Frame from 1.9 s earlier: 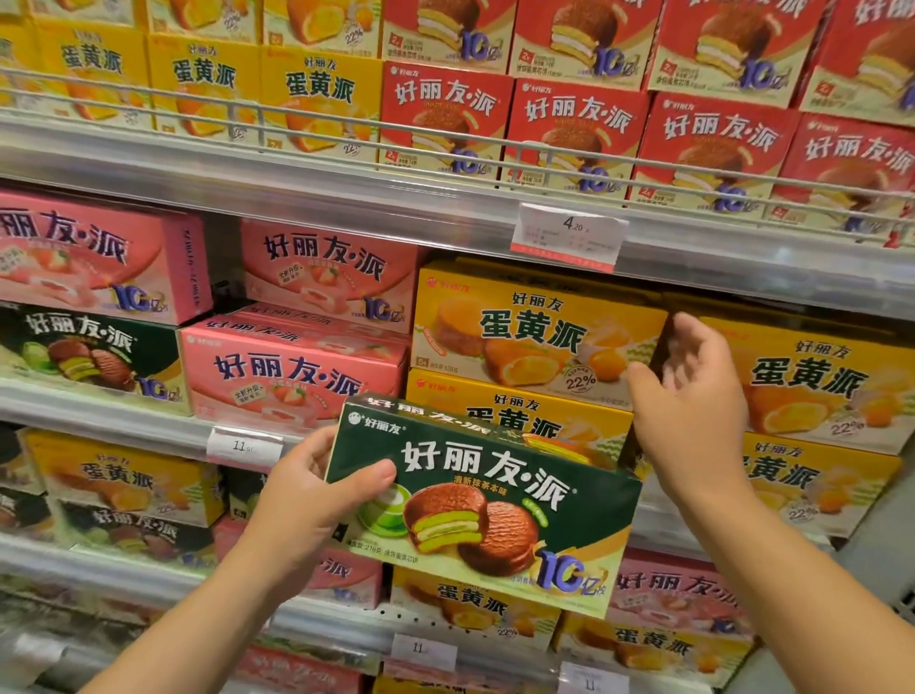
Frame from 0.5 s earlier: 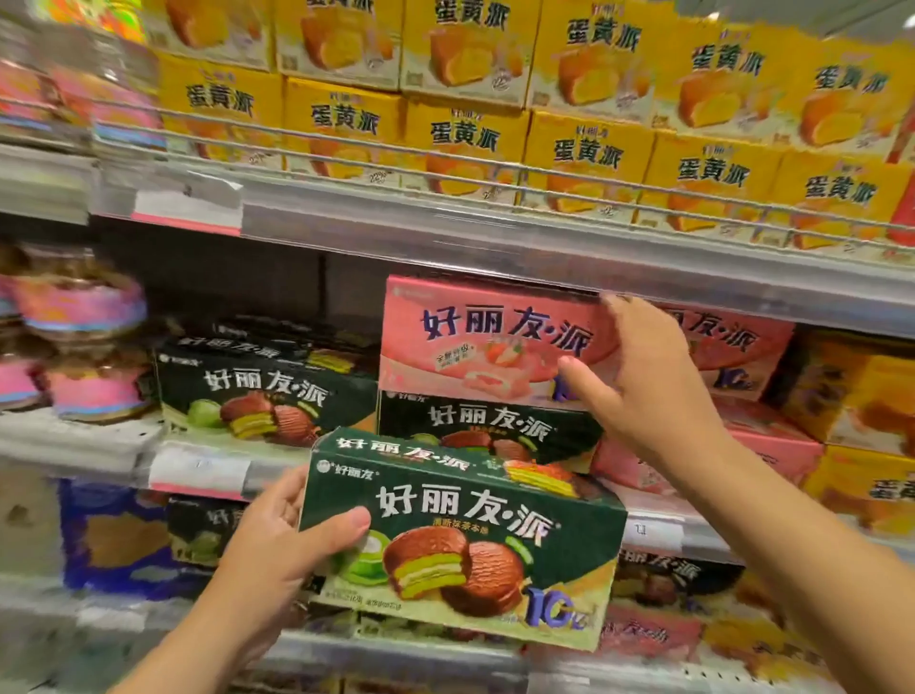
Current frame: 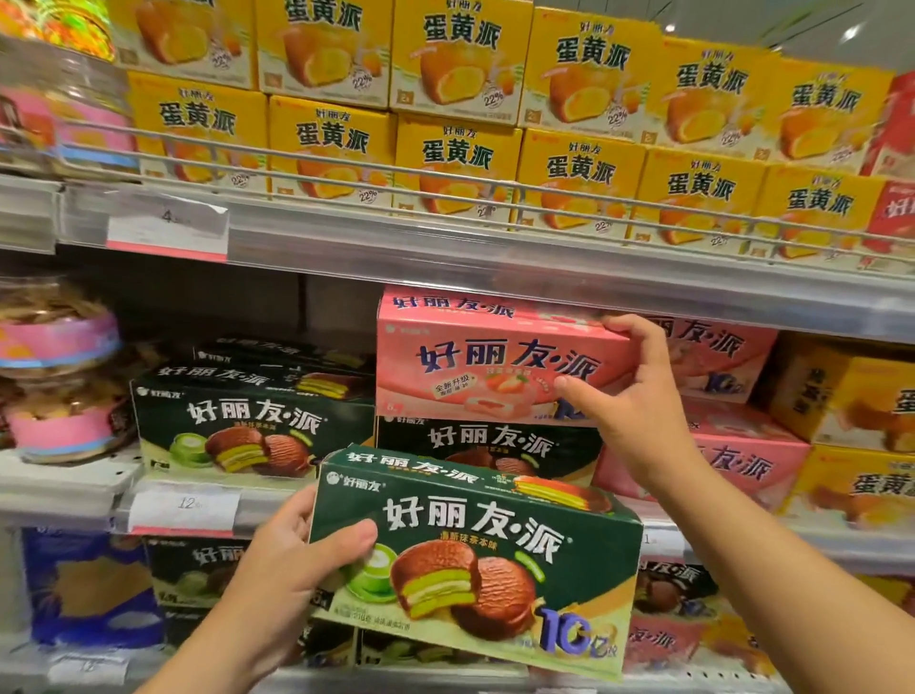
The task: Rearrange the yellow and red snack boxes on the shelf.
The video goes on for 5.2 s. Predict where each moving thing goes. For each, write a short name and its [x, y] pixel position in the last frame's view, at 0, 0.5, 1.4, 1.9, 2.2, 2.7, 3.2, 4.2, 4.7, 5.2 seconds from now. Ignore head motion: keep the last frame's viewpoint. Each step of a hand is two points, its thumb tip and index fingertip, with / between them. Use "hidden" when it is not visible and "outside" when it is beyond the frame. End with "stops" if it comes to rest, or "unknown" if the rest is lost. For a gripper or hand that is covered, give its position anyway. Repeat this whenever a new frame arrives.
green matcha pie box: [472, 565] [500, 539] [676, 571] [669, 579] [669, 583] [660, 562] [577, 497] [496, 373] [491, 371] [487, 367]
pink strawberry pie box: [503, 361] [567, 372] [712, 382] [703, 376] [700, 376] [709, 375] [736, 386] stops
left hand: [378, 554]/[373, 495] [420, 521]/[414, 471] [727, 584]/[659, 524] [754, 610]/[653, 537] [739, 602]/[646, 536] [742, 595]/[640, 523] [645, 534]/[558, 477] [430, 414]/[391, 323] [432, 412]/[392, 320] [424, 420]/[367, 354]
right hand: [556, 388]/[602, 327] [629, 383]/[698, 320] [783, 381]/[829, 340] [777, 389]/[790, 337] [741, 388]/[758, 335] [748, 389]/[769, 340] [782, 507]/[717, 439] [557, 367]/[547, 310] [533, 384]/[546, 304] [558, 398]/[553, 328]

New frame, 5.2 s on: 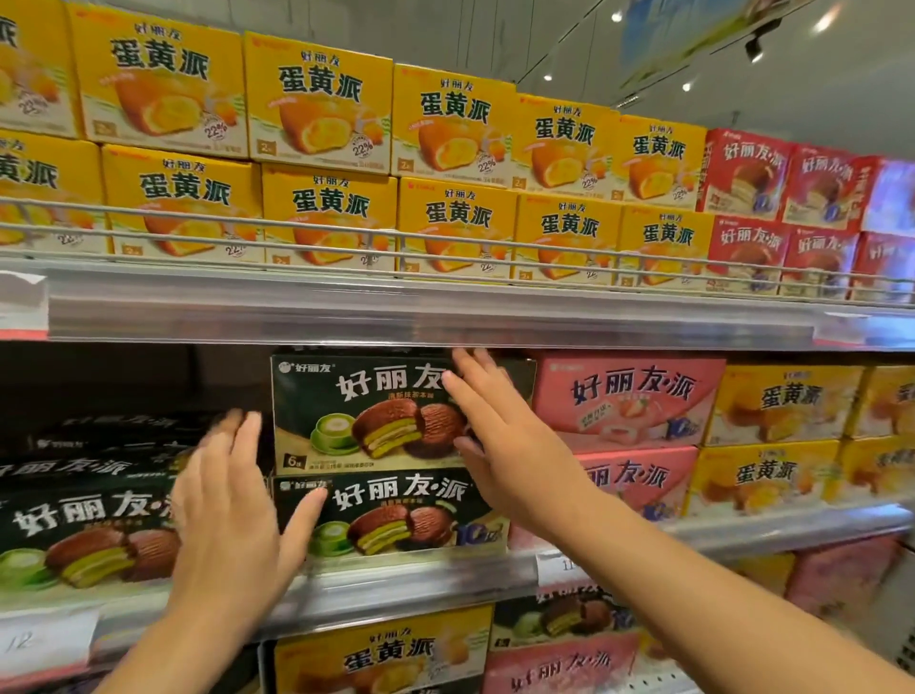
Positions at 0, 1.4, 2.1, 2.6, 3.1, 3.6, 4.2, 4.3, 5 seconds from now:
yellow custard pie box: [383, 654] [392, 659] outside outside outside outside outside outside outside
green matcha pie box: [565, 615] [565, 615] [565, 615] [565, 615] [565, 615] [565, 615] [584, 610] [580, 609] [495, 642]
left hand: [325, 486]/[253, 420] outside/[307, 680] outside outside outside outside/[586, 690] [539, 626]/[501, 601] [542, 629]/[490, 599] [451, 680]/[407, 633]
right hand: [464, 441]/[451, 371] [486, 637]/[473, 558] outside outside outside outside outside outside outside

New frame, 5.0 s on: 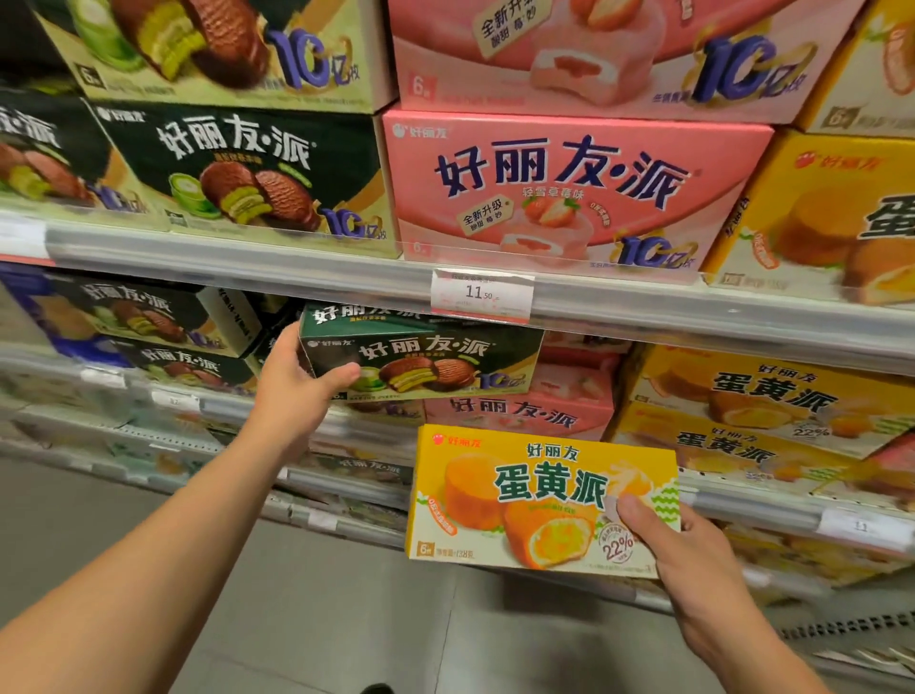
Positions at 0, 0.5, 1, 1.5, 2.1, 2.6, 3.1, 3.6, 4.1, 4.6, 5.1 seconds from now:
yellow custard pie box: [543, 501] [424, 484] [397, 512] [367, 530] [374, 537] [637, 663] outside outside outside outside [896, 616]
green matcha pie box: [422, 358] [359, 344] [353, 339] [332, 333] [315, 328] stops
pink strawberry pie box: [889, 469] [889, 469] [889, 469] [889, 469] [889, 469] [889, 469] [889, 469] [889, 469] outside outside outside
left hand: [358, 369]/[328, 321] [294, 341]/[277, 302] [338, 368]/[337, 303] [313, 346]/[312, 309] [289, 376]/[314, 360] [529, 560]/[537, 555] outside outside/[896, 547] outside/[869, 537] outside/[856, 589] outside/[797, 545]
right hand: [618, 509]/[611, 497] [460, 501]/[486, 491] [429, 535]/[461, 520] [402, 548]/[443, 531] [407, 558]/[447, 541] outside outside outside outside outside outside

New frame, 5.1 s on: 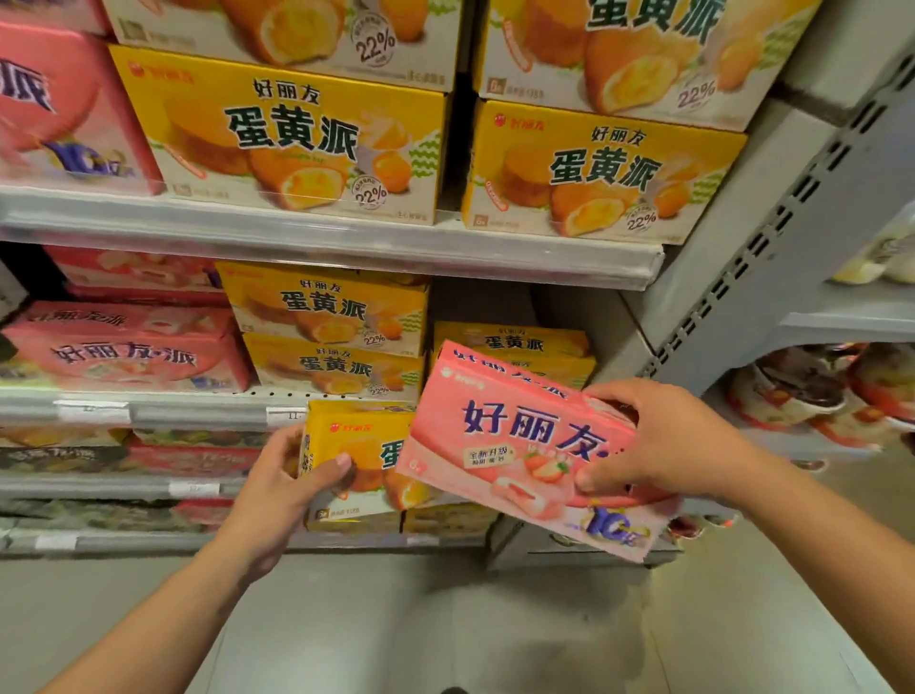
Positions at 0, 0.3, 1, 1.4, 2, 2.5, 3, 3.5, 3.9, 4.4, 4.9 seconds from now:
yellow custard pie box: [379, 461] [456, 393] [549, 334] [540, 327] [542, 322] [539, 325] stops
pink strawberry pie box: [540, 451] [573, 520] [639, 485] [624, 459] [622, 463] [627, 468] [648, 464] [610, 472] [335, 540] outside [2, 356]
left hand: [348, 459]/[329, 424] [388, 402]/[376, 356] [511, 335]/[453, 293] [464, 318]/[460, 321] [476, 324]/[460, 281] [513, 351]/[529, 302] [536, 331]/[555, 309] [501, 376]/[512, 384] [182, 551]/[183, 473] outside outside
right hand: [578, 491]/[571, 412] [624, 586]/[612, 472] [704, 533]/[658, 437] [675, 498]/[641, 407] [676, 508]/[642, 420] [677, 506]/[644, 420] [704, 503]/[668, 412] [663, 507]/[633, 422] [379, 575]/[367, 439] [59, 551]/[46, 488] [137, 346]/[111, 324]

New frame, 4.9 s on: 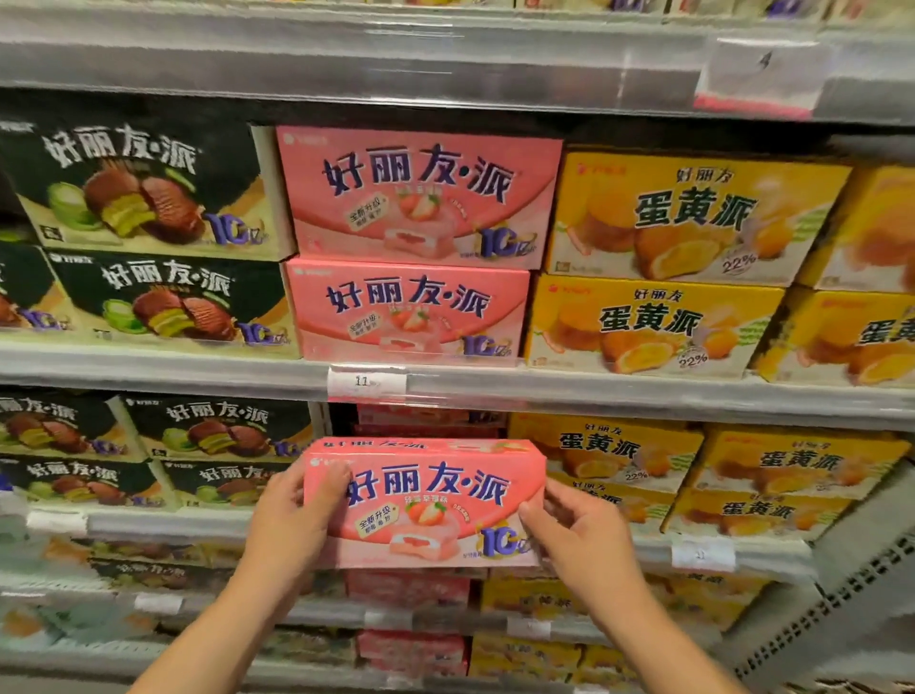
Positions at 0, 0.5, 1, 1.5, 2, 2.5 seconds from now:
pink strawberry pie box: [423, 504] [407, 445] [420, 443] stops
left hand: [344, 463]/[354, 457] [356, 449]/[333, 406] [353, 464]/[335, 440] [345, 474]/[353, 434] [340, 476]/[358, 436] [353, 456]/[368, 431]
right hand: [523, 495]/[509, 476] [491, 454]/[491, 429] [496, 451]/[505, 448] [486, 446]/[490, 454] [488, 458]/[487, 468] [489, 460]/[482, 471]

